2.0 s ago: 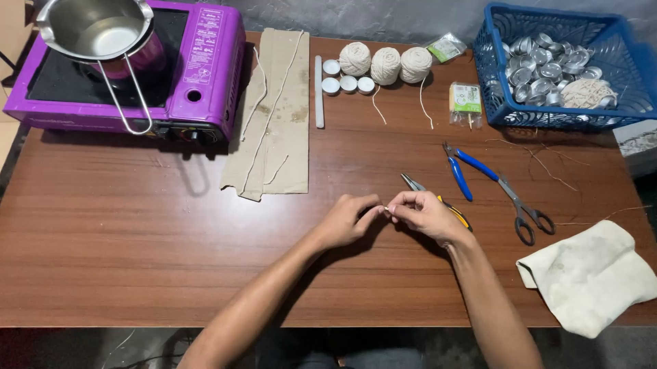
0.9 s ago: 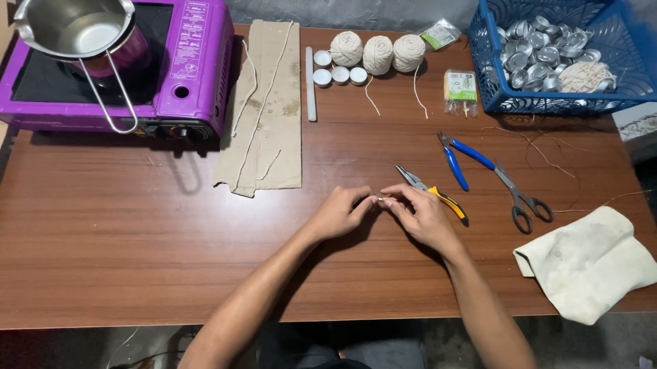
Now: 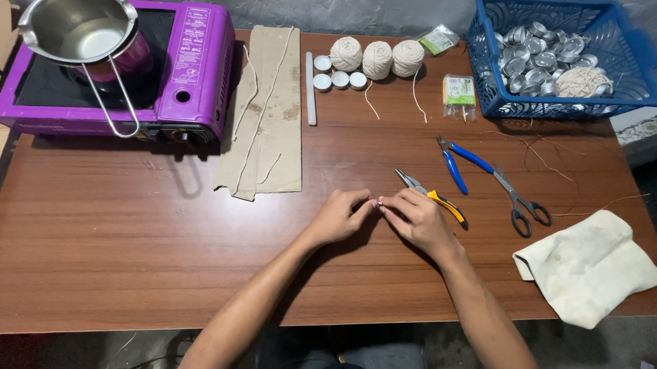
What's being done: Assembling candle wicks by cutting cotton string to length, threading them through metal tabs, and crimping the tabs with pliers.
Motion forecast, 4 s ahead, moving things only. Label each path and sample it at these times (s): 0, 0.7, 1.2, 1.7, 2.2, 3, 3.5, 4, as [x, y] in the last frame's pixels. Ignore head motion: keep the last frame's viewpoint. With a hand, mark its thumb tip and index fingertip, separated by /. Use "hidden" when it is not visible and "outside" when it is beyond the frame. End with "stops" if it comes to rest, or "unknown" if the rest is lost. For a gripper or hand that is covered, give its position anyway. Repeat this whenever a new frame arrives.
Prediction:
left hand: [374, 202]/[368, 213] [376, 203]/[372, 212] [371, 196]/[372, 207] [369, 194]/[364, 206] [368, 193]/[365, 205] [364, 191]/[361, 203] [367, 190]/[363, 205] [371, 190]/[362, 206]
right hand: [381, 207]/[379, 204] [382, 205]/[384, 210] [384, 200]/[378, 197] [380, 198]/[375, 191] [381, 200]/[377, 188] [403, 188]/[406, 170] [541, 82]/[532, 82] [520, 81]/[511, 84]

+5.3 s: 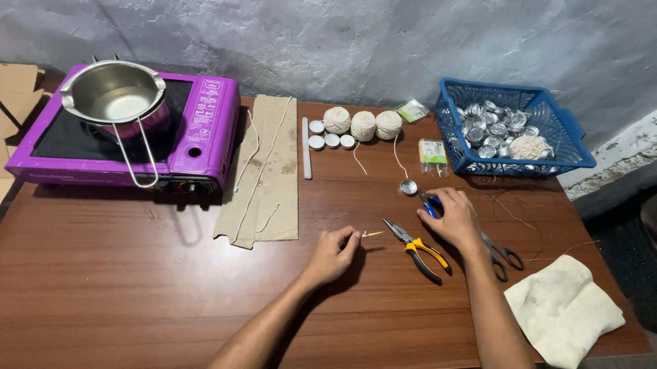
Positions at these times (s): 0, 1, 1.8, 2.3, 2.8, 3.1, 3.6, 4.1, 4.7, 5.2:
wick on a wooden toothpick holder: [371, 234] [369, 234] [398, 199] [406, 184] stops
yellow and black needle-nose pliers: [414, 246] [414, 246] [414, 246] [414, 246] [414, 246] [414, 246] [416, 246] [480, 238] [494, 220] [492, 217]
right hand: [423, 212]/[429, 195] [377, 234]/[373, 232] [414, 204]/[411, 202] [420, 191]/[421, 190] [420, 190]/[419, 189] [428, 192]/[429, 187] [411, 262]/[420, 240] [472, 248]/[489, 237] [486, 229]/[504, 221] [502, 261]/[505, 255]

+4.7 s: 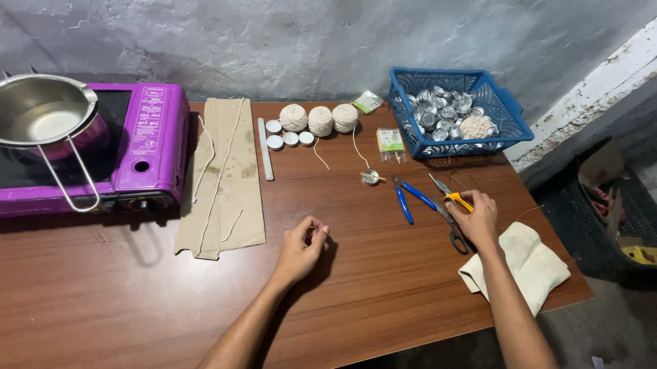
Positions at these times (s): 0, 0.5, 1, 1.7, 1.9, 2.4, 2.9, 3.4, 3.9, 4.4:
black-handled scissors: [452, 222] [453, 223] [449, 220] [474, 253] [478, 261] [454, 241] [346, 233] [333, 247] stops
short cotton string: [233, 227] [233, 227] [233, 227] [233, 227] [242, 215] [277, 205] [296, 216] [296, 219] stops
left hand: [327, 229]/[326, 233] [325, 227]/[325, 231] [319, 223]/[319, 233] [241, 214]/[226, 209] [236, 217]/[237, 212] [280, 199]/[280, 206] [299, 210]/[298, 214] [307, 213]/[310, 218] [309, 215]/[314, 216] [311, 217]/[315, 220]
right hand: [447, 206]/[463, 196] [463, 234]/[466, 228] [455, 235]/[467, 229] [483, 267]/[497, 261] [493, 283]/[500, 279] [446, 278]/[437, 264] [343, 248]/[353, 253] [331, 264]/[342, 269] stops

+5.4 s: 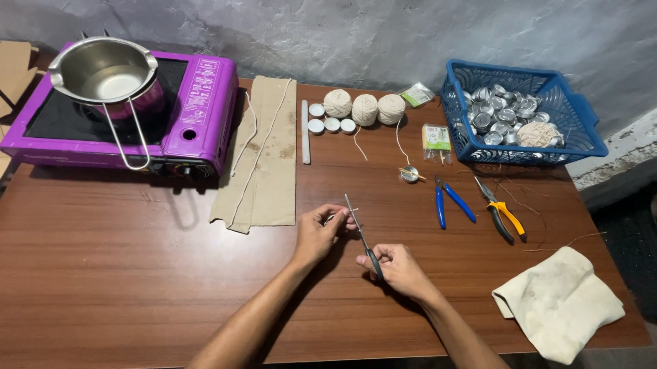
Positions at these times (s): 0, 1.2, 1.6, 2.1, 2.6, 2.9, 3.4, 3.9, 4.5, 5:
black-handled scissors: [365, 244] [369, 240] [372, 236] [378, 222] [382, 218] [387, 218] [389, 219] [393, 214] [381, 201] [382, 205]
short cotton string: [339, 213] [345, 216] [344, 215] [340, 211] [338, 212] [322, 205] [298, 194] [275, 183] [280, 185] [284, 185]
left hand: [354, 212]/[356, 211] [358, 214]/[361, 214] [358, 212]/[361, 212] [353, 208]/[355, 208] [349, 208]/[351, 209] [323, 194]/[324, 194] [278, 180]/[276, 173] [260, 180]/[258, 169] [282, 181]/[280, 179] [290, 183]/[286, 179]
right hand: [356, 260]/[370, 271] [357, 253]/[370, 273] [367, 243]/[373, 266] [396, 220]/[372, 252] [400, 219]/[375, 250] [399, 221]/[375, 248] [399, 246]/[414, 228] [408, 239]/[419, 222] [383, 203]/[379, 194] [385, 214]/[384, 211]

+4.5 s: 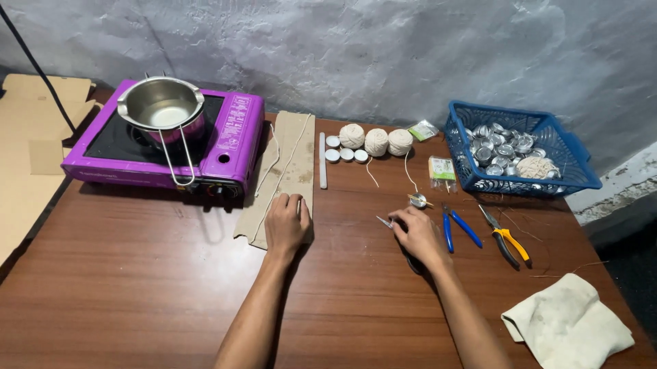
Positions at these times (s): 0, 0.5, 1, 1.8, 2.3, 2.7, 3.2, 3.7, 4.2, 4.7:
black-handled scissors: [392, 224] [394, 227] [438, 230] [450, 241] stops
bare wooden toothpick: hidden hidden hidden hidden hidden [448, 188] [448, 196] [405, 235] stops
left hand: [302, 202]/[300, 200] [309, 204]/[306, 200] [308, 204]/[306, 200] [366, 244]/[368, 239] [366, 242]/[363, 243] [364, 242]/[361, 242] stops
right hand: [393, 226]/[390, 218] [395, 236]/[395, 234] [438, 238]/[440, 236] [371, 241]/[369, 234] [445, 205]/[443, 202] [448, 195]/[453, 197] [452, 208]/[453, 211] [417, 241]/[424, 246] [452, 202]/[442, 191] [449, 198]/[444, 187]

